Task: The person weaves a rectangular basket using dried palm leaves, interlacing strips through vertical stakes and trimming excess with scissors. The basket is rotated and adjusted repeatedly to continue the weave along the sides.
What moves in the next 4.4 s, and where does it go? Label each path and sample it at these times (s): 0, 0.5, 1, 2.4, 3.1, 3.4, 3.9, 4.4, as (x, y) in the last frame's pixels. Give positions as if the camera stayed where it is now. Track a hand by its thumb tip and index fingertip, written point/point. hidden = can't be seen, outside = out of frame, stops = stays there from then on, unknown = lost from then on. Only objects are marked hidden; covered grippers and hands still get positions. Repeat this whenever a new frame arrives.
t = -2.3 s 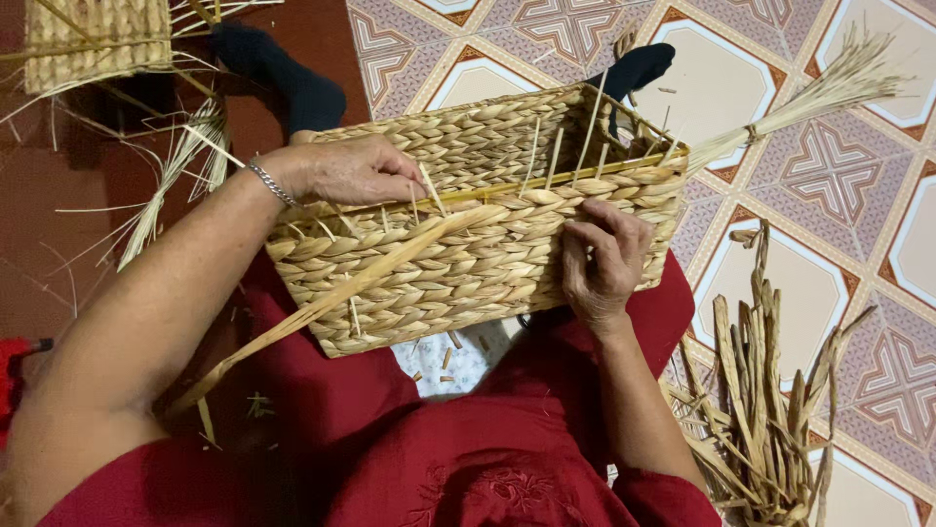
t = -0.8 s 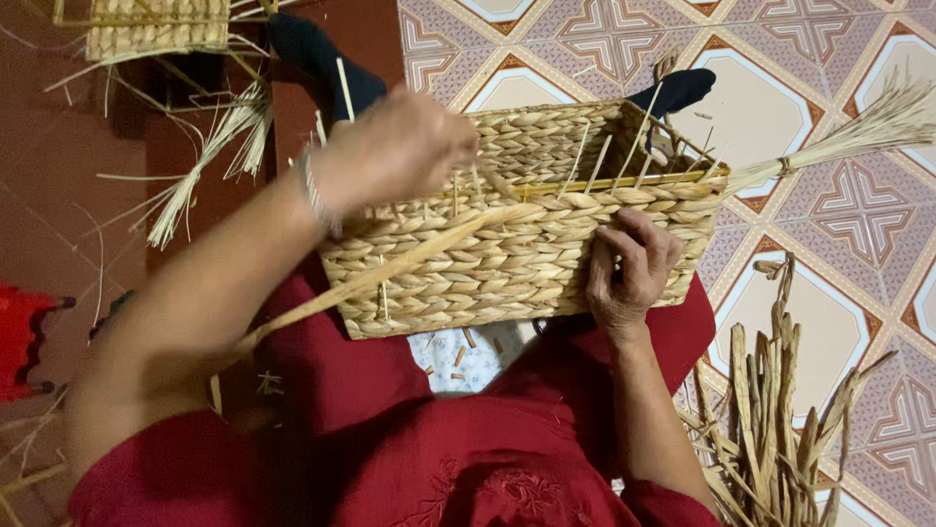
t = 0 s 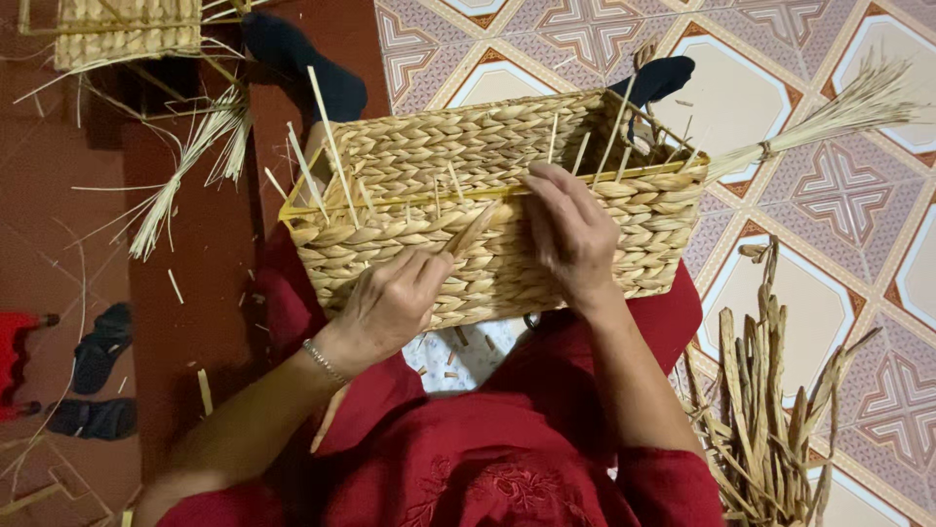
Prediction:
rectangular woven basket: (490, 217) (484, 231) (470, 234) (488, 206) stops
long dried leaf strip: (373, 319) (385, 290) (359, 294) (350, 313) (399, 352) (398, 352) (414, 328) (430, 313)
long dried leaf strip: hidden hidden hidden outside (326, 227) (328, 226) (321, 237) (329, 263)
left hand: (430, 270)/(439, 264) (370, 236)/(379, 226) (316, 276)/(326, 261) (51, 197)/(34, 201) (470, 210)/(475, 196) (478, 227)/(494, 197) (481, 230)/(467, 181) (471, 186)/(458, 159)
right hand: (539, 200)/(537, 182) (624, 260)/(628, 242) (729, 374)/(731, 374) (469, 241)/(453, 214) (479, 262)/(477, 238) (483, 257)/(480, 240) (502, 225)/(493, 188) (501, 201)/(499, 188)

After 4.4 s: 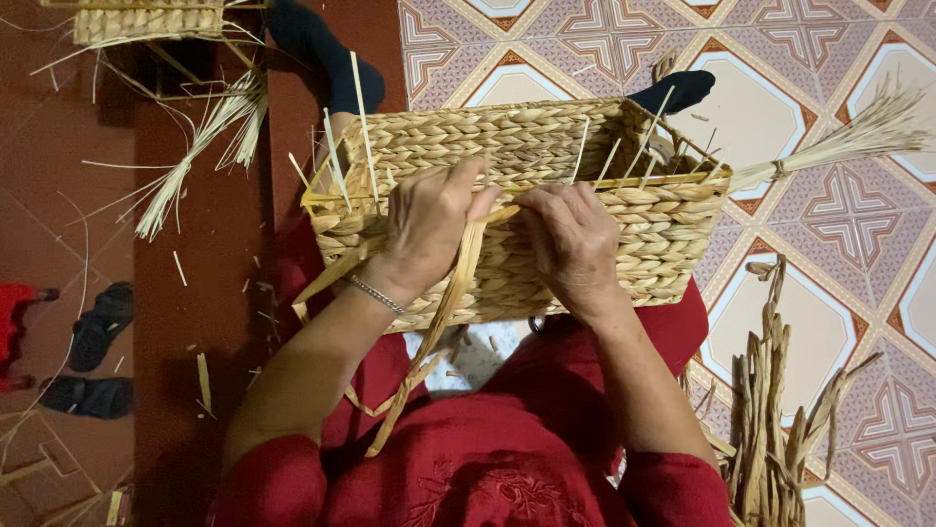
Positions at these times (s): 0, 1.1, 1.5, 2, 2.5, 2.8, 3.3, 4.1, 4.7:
long dried leaf strip: (443, 315) (385, 272) (394, 286) (388, 269) (327, 233) (332, 225) (341, 222) (323, 237) (389, 302)
long dried leaf strip: (351, 261) (279, 227) (341, 283) (312, 266) (317, 258) (256, 252) (364, 269) (396, 283) (381, 288)
left hand: (494, 192)/(483, 166) (397, 207)/(391, 189) (400, 266)/(401, 260) (395, 272)/(378, 255) (389, 214)/(388, 200) (445, 247)/(451, 229) (458, 205)/(462, 187) (407, 229)/(385, 216) (484, 291)/(486, 286)
right hand: (525, 210)/(526, 198) (481, 223)/(490, 200) (513, 204)/(521, 206) (500, 190)/(503, 187) (498, 218)/(489, 203) (503, 208)/(500, 197) (500, 201)/(502, 192) (467, 230)/(467, 211) (488, 215)/(486, 201)

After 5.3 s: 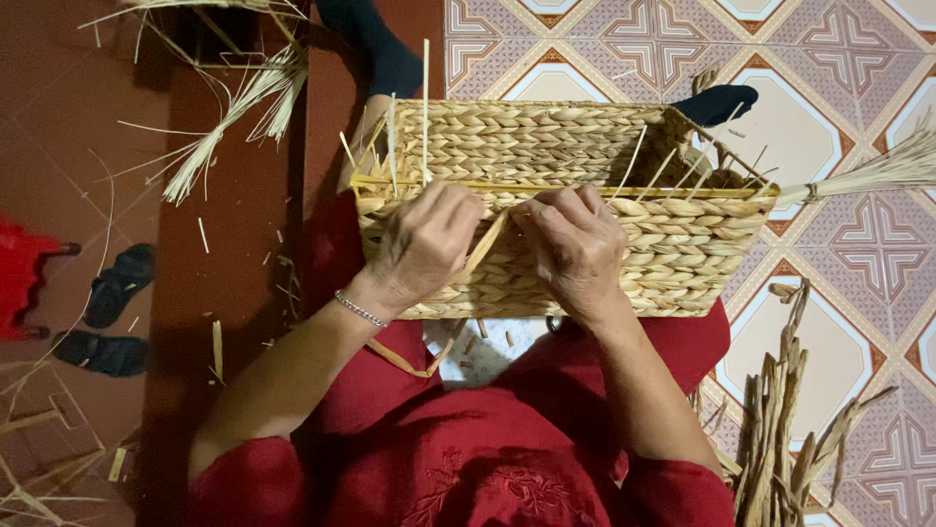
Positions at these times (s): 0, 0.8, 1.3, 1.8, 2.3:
long dried leaf strip: (409, 300) (378, 282) (416, 269) (395, 253) (346, 245)
long dried leaf strip: (431, 270) (450, 260) (367, 232) (359, 235) (353, 230)
left hand: (473, 202)/(479, 200) (433, 248)/(435, 253) (483, 280)/(457, 243) (456, 228)/(462, 213) (455, 230)/(463, 203)
right hand: (522, 217)/(524, 207) (522, 185)/(537, 187) (519, 195)/(517, 189) (500, 226)/(497, 205) (508, 206)/(512, 195)

